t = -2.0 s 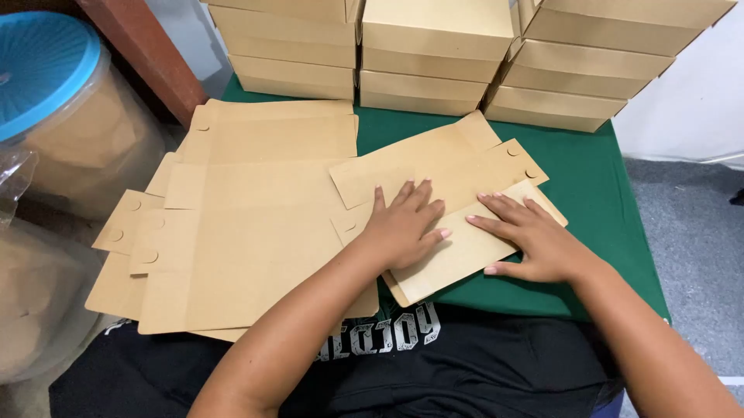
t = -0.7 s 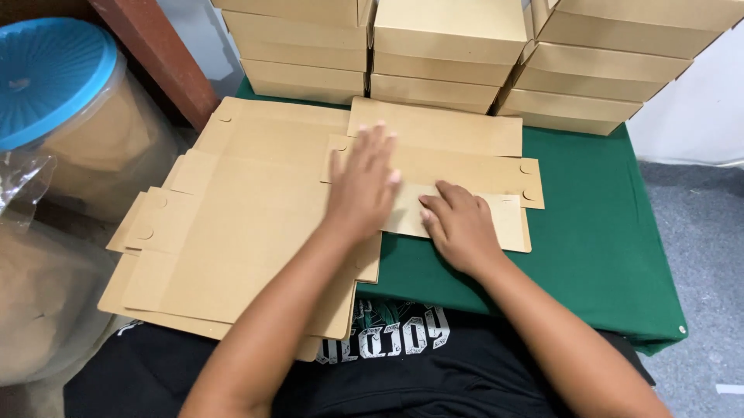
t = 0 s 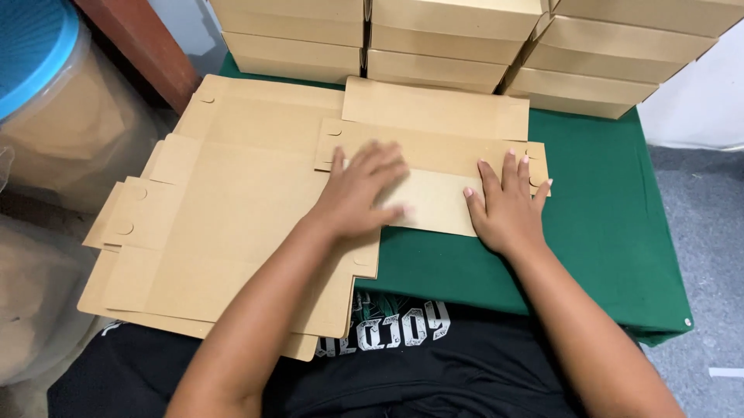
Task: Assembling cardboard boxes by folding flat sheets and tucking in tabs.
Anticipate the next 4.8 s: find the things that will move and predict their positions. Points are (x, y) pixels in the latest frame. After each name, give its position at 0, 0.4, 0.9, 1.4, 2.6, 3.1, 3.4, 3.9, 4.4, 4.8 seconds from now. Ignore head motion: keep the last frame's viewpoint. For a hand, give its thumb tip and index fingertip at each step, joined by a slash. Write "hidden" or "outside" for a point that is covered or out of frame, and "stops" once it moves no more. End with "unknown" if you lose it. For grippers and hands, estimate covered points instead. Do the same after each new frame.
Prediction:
left hand: (405, 212)/(407, 169) (394, 206)/(406, 196) (403, 170)/(407, 157) (384, 165)/(388, 153) (371, 164)/(378, 154) (374, 167)/(375, 156) (373, 166)/(376, 156) (373, 166)/(375, 156) (373, 167)/(379, 155) (402, 217)/(386, 171)
right hand: (468, 191)/(481, 167) (473, 178)/(479, 156) (445, 179)/(444, 156) (492, 178)/(504, 154) (525, 166)/(548, 153) (416, 174)/(421, 143) (542, 168)/(556, 143) (442, 164)/(450, 136) (400, 187)/(409, 150) (434, 178)/(448, 150)

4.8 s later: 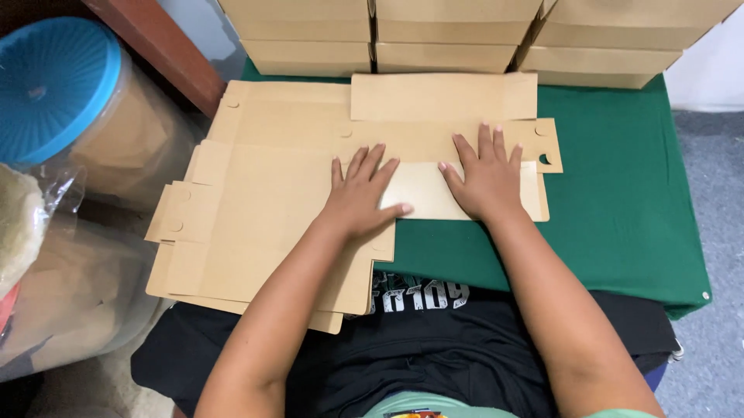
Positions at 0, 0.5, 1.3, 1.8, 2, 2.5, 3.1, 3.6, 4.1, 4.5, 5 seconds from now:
brown cardboard box blank: (444, 147) (457, 179) (455, 120) (459, 136) (442, 145) (426, 159) (422, 146) (418, 148) (429, 156) stops
left hand: (411, 207)/(396, 163) (366, 189)/(345, 139) (407, 149)/(352, 98) (382, 161)/(350, 96) (340, 159)/(299, 117) (420, 268)/(429, 195) (404, 203)/(406, 182) (441, 219)/(439, 180) (436, 200)/(441, 176) stops
right hand: (442, 167)/(456, 138) (494, 138)/(507, 124) (566, 95)/(571, 101) (556, 152)/(557, 145) (539, 169)/(551, 159) (458, 265)/(440, 188) (466, 206)/(460, 197) (446, 176)/(452, 145) (453, 183)/(468, 151) (452, 182)/(456, 147) (483, 258)/(472, 218)

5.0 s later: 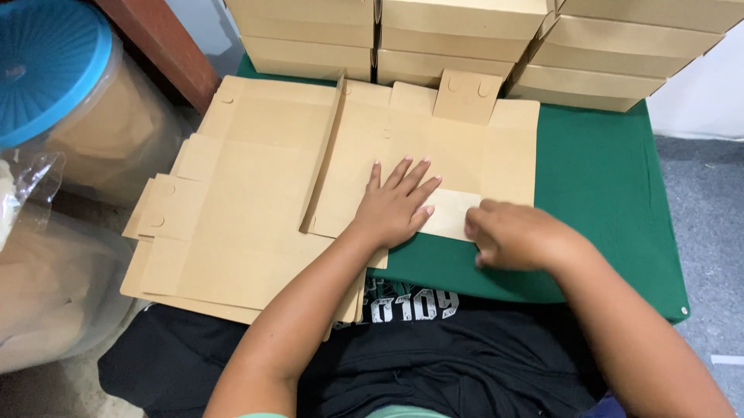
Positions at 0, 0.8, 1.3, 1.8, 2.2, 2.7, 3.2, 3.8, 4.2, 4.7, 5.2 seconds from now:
brown cardboard box blank: (427, 163) (420, 162) (415, 160) (417, 158) (416, 158) (408, 158) stops
left hand: (433, 208)/(436, 182) (430, 206)/(432, 180) (360, 258)/(364, 193) (347, 202)/(343, 186) (335, 201)/(324, 201) (299, 233)/(302, 197) (336, 188)/(322, 178) (348, 186)/(337, 154) (359, 190)/(347, 157) (386, 199)/(375, 156) (392, 191)/(389, 167)
right hand: (480, 267)/(469, 227) (444, 207)/(438, 179) (443, 208)/(440, 181) (444, 208)/(441, 181) (438, 235)/(416, 236) (431, 230)/(410, 212) (422, 220)/(406, 205) (417, 223)/(404, 202) (416, 222)/(404, 198) (417, 221)/(405, 198) (466, 187)/(469, 159)

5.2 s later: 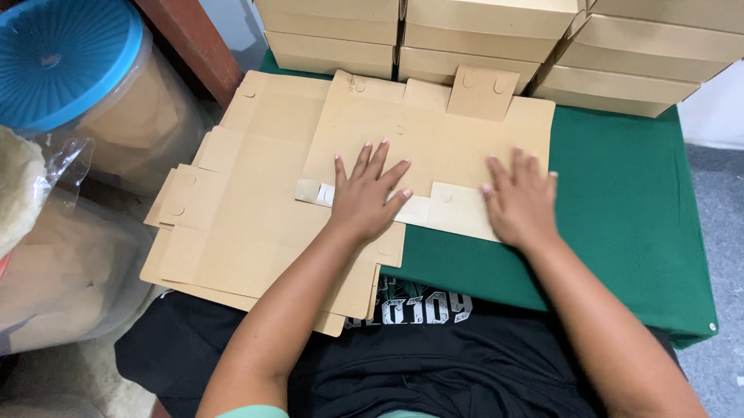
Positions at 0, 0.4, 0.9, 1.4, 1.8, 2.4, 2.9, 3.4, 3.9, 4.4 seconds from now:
brown cardboard box blank: (428, 154) (424, 155) (423, 149) (425, 153) (425, 154) (434, 163) (440, 181) (438, 191) (448, 196) (462, 142)
left hand: (410, 189)/(408, 165) (404, 187)/(384, 152) (374, 171)/(376, 186) (384, 171)/(383, 172) (406, 183)/(410, 169) (424, 202)/(428, 177) (416, 211)/(427, 187) (412, 216)/(427, 194) (414, 229)/(424, 200) (392, 180)/(426, 146)
right hand: (485, 188)/(489, 161) (491, 191)/(502, 155) (433, 202)/(431, 172) (432, 205)/(431, 175) (424, 216)/(429, 174) (419, 225)/(433, 182) (472, 154)/(480, 121) (503, 141)/(515, 124) (537, 137)/(547, 125) (577, 115)/(591, 111)

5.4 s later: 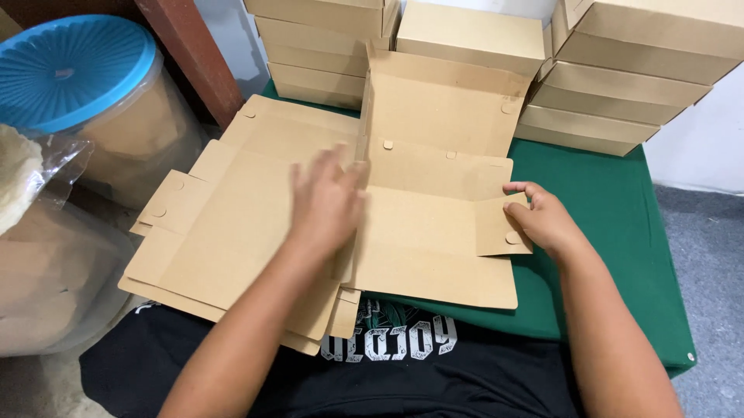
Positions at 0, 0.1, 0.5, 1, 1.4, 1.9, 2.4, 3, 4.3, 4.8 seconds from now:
brown cardboard box blank: (436, 186) (438, 183) (452, 181) (430, 178) (419, 189) (410, 189) (403, 188) (400, 214) (392, 216) (391, 217)
left hand: (358, 195)/(363, 169) (379, 195)/(378, 151) (353, 195)/(328, 156) (311, 171)/(311, 144) (430, 239)/(439, 197) (451, 248)/(441, 202) (421, 212)/(424, 191) (451, 196)/(447, 180) (449, 213)/(441, 182) (448, 212)/(439, 184)
right hand: (509, 211)/(503, 191) (507, 209)/(502, 191) (547, 192)/(539, 182) (535, 172)/(517, 179) (499, 174)/(492, 187) (481, 173)/(464, 159) (423, 217)/(426, 181) (435, 208)/(431, 210) (436, 161)/(430, 155) (469, 153)/(475, 124)

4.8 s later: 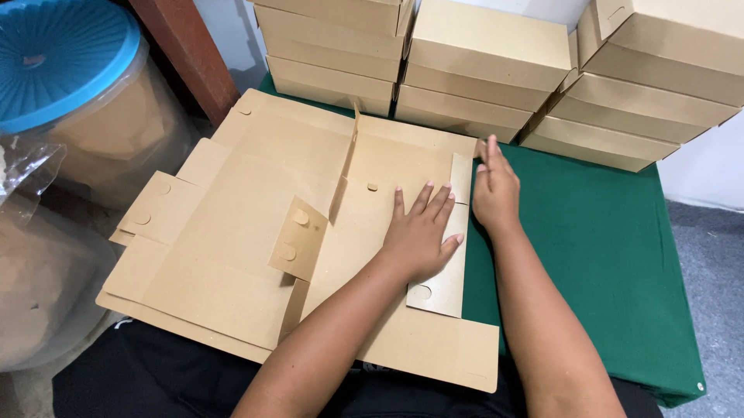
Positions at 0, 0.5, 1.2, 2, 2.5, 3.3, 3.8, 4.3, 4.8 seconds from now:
brown cardboard box blank: (398, 232) (398, 233) (394, 235) (402, 238) (394, 201) (395, 195) (385, 192) stops
left hand: (462, 234)/(451, 200) (462, 236)/(450, 200) (465, 242)/(448, 205) (340, 179)/(344, 173) (295, 155)/(302, 134) (462, 263)/(441, 215) (424, 224)/(420, 189) (462, 266)/(439, 215) (455, 266)/(439, 217)
right hand: (483, 167)/(490, 136) (447, 173)/(457, 156) (444, 202)/(455, 178) (464, 208)/(481, 176) (511, 201)/(494, 177) (525, 189)/(494, 184) (464, 201)/(434, 177) (509, 194)/(476, 173) (465, 201)/(473, 197)

